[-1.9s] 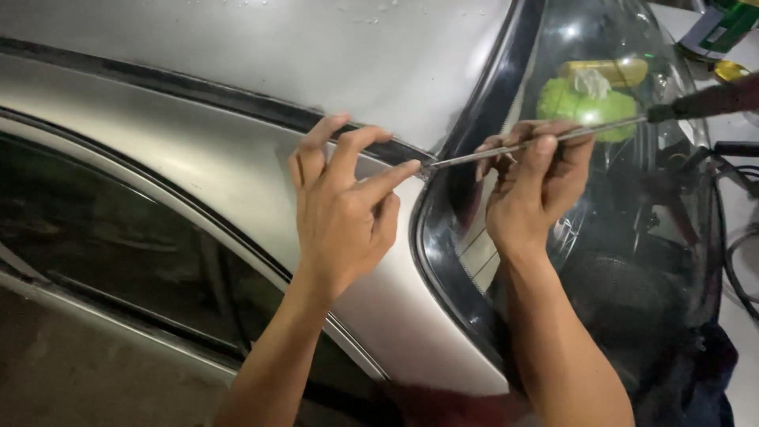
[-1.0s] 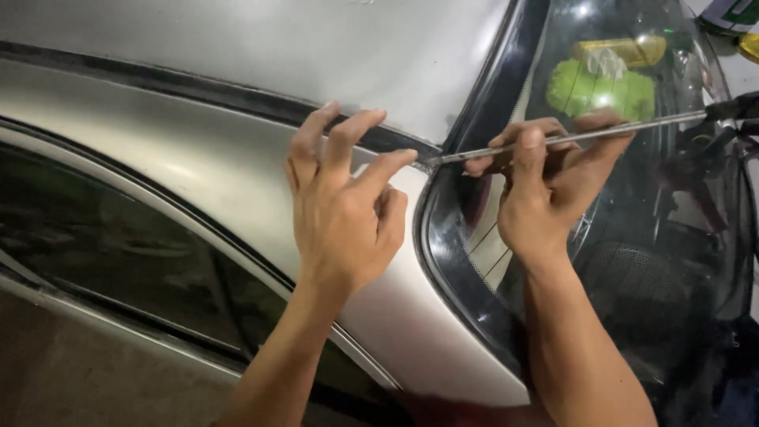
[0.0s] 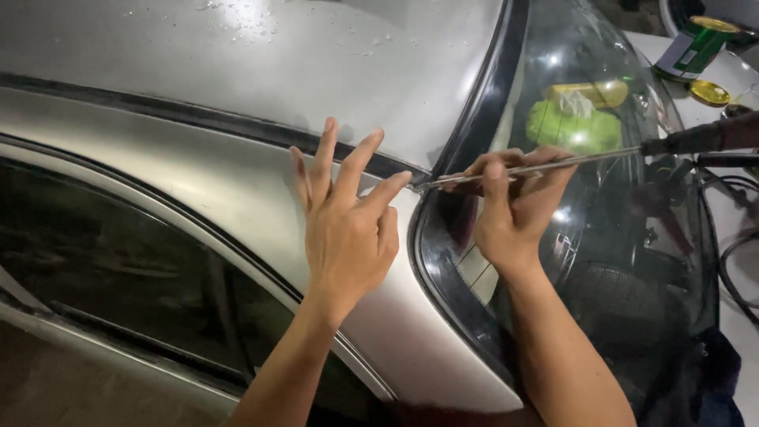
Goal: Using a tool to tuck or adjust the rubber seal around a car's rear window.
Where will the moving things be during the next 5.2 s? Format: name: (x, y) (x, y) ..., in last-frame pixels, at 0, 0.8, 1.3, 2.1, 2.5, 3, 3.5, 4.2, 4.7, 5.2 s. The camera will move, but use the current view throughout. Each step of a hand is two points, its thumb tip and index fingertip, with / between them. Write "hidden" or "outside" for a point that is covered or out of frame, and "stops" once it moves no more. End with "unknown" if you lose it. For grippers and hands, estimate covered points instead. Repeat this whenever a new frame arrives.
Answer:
long screwdriver with red and black handle: (617, 153) (614, 154) (619, 149) (574, 134) (551, 80) (545, 105) (549, 105) (529, 104) (505, 62) (485, 85)
left hand: (383, 194)/(412, 181) (387, 202)/(412, 189) (382, 201)/(385, 191) (371, 197)/(385, 178) (338, 205)/(335, 169) (361, 196)/(341, 133) (370, 187)/(334, 122) (331, 183)/(317, 111) (292, 165)/(316, 100) (285, 181)/(295, 100)
right hand: (494, 162)/(524, 164) (495, 162)/(522, 164) (516, 148)/(536, 155) (449, 148)/(483, 154) (440, 112)/(469, 116) (425, 133)/(459, 134) (431, 130)/(463, 131) (408, 135)/(438, 134) (400, 103)/(427, 98) (383, 123)/(419, 124)

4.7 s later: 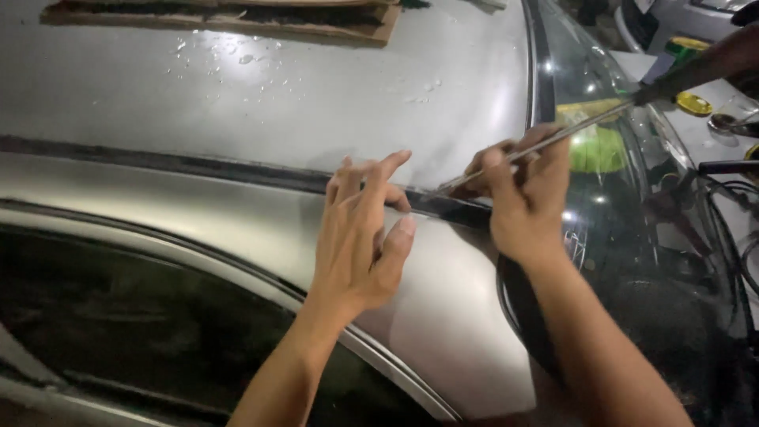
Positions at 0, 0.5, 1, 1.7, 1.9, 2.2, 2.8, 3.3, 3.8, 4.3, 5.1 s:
long screwdriver with red and black handle: (611, 113) (600, 136) (564, 97) (568, 117) (591, 123) (579, 128) (586, 123) (604, 115) (600, 143) (634, 152) (636, 157)
left hand: (408, 222)/(412, 153) (399, 239)/(399, 157) (370, 216)/(358, 151) (389, 215)/(375, 154) (391, 204)/(378, 150) (400, 216)/(387, 155) (408, 225)/(403, 164) (416, 226)/(411, 164) (423, 247)/(421, 175) (427, 242)/(423, 182) (438, 253)/(432, 190)
right hand: (493, 151)/(520, 145) (480, 172)/(519, 171) (450, 146)/(482, 139) (445, 160)/(479, 154) (466, 160)/(502, 156) (456, 168)/(488, 162) (466, 166)/(497, 161) (498, 155)/(517, 158) (479, 173)/(503, 174) (508, 176)/(531, 178) (508, 179)/(535, 184)

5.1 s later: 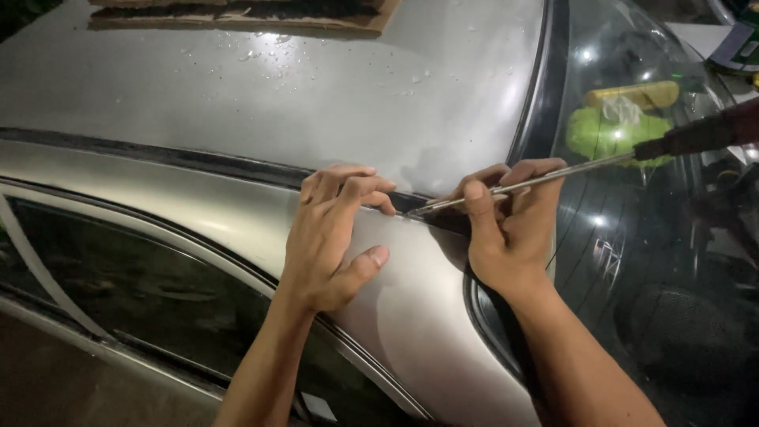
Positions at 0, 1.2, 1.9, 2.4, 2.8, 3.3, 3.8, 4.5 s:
long screwdriver with red and black handle: (610, 160) (447, 82) (433, 93) (438, 96) (459, 114) (479, 122) (482, 110) (495, 102)
left hand: (388, 255)/(396, 190) (257, 193)/(300, 174) (248, 201)/(296, 152) (240, 203)/(285, 139) (255, 209)/(302, 154) (270, 210)/(317, 166) (280, 201)/(326, 163) (315, 195)/(343, 162)
right hand: (471, 181)/(501, 187) (357, 134)/(385, 129) (342, 148)/(377, 137) (342, 153)/(377, 144) (352, 154)/(389, 146) (360, 157)/(397, 151) (370, 158)/(406, 149) (384, 158)/(416, 151)

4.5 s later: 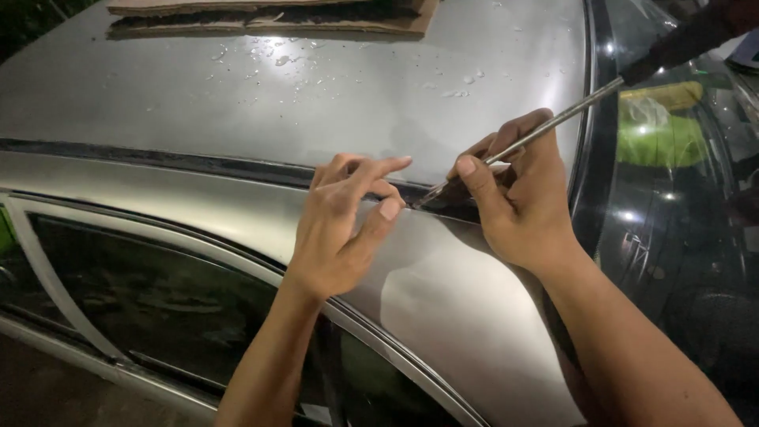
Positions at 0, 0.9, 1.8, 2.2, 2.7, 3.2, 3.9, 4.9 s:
long screwdriver with red and black handle: (599, 95) (544, 126) (578, 124) (606, 105) (620, 120) (625, 141) (726, 146) (706, 146)
left hand: (396, 201)/(410, 166) (421, 151)/(414, 175) (425, 166)/(424, 145) (412, 192)/(421, 172) (402, 217)/(427, 180) (401, 223)/(424, 176) (413, 225)/(431, 183) (423, 235)/(447, 185)
right hand: (462, 159)/(496, 151) (473, 153)/(519, 133) (513, 134)/(556, 129) (489, 154)/(515, 147) (484, 167)/(512, 161) (492, 174)/(520, 171) (564, 161)/(585, 164) (550, 171)/(577, 172)

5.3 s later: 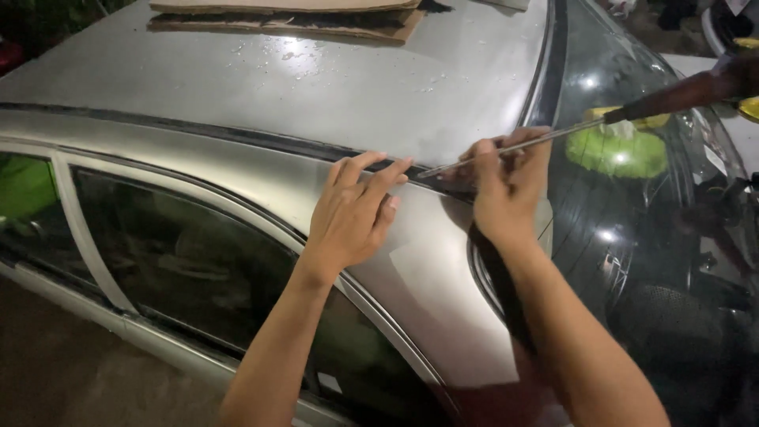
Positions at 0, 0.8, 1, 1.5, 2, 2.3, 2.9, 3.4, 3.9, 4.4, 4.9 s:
long screwdriver with red and black handle: (587, 125) (625, 159) (618, 165) (634, 166) (649, 174) (644, 172) (646, 175) (651, 175) (656, 174) (642, 179) (655, 174)
left hand: (393, 197)/(410, 162) (405, 208)/(424, 171) (408, 211)/(427, 171) (431, 199)/(438, 157) (442, 209)/(444, 151) (444, 208)/(446, 156) (455, 221)/(473, 167) (476, 213)/(467, 144) (474, 217)/(473, 153) (468, 210)/(453, 142) (462, 201)/(443, 136)
right hand: (479, 141)/(498, 143) (517, 151)/(533, 166) (503, 162)/(521, 171) (533, 160)/(546, 169) (532, 160)/(548, 171) (535, 160)/(549, 171) (540, 164)/(552, 174) (546, 167)/(554, 177) (553, 164)/(561, 171) (530, 164)/(544, 176) (538, 157)/(556, 168)

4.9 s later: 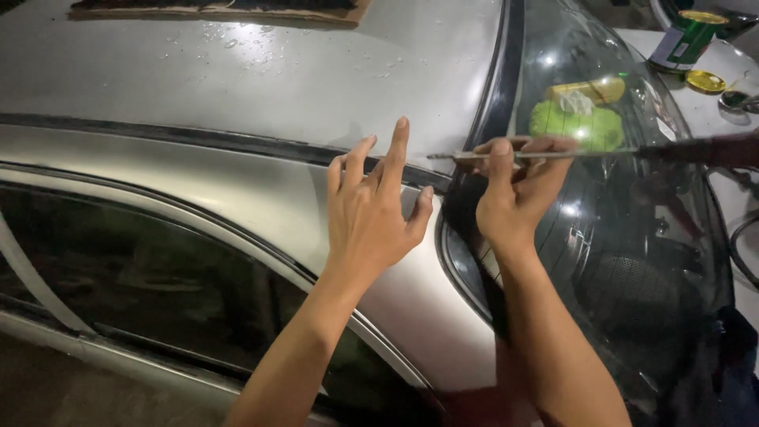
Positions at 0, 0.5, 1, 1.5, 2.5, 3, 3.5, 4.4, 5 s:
long screwdriver with red and black handle: (617, 152) (578, 118) (582, 128) (452, 33) (421, 44) (413, 44) (458, 47) (446, 48) (456, 43)
left hand: (429, 191)/(403, 125) (438, 189)/(384, 118) (439, 187)/(384, 118) (315, 172)/(261, 94) (320, 176)/(269, 98) (321, 179)/(276, 103) (324, 184)/(286, 105) (355, 201)/(300, 103) (347, 204)/(308, 110)
right hand: (502, 140)/(520, 151) (472, 127)/(492, 134) (480, 131)/(503, 140) (357, 70)/(386, 71) (335, 86)/(364, 87) (330, 91)/(359, 89) (370, 89)/(392, 89) (363, 93)/(385, 91) (371, 92)/(394, 90)

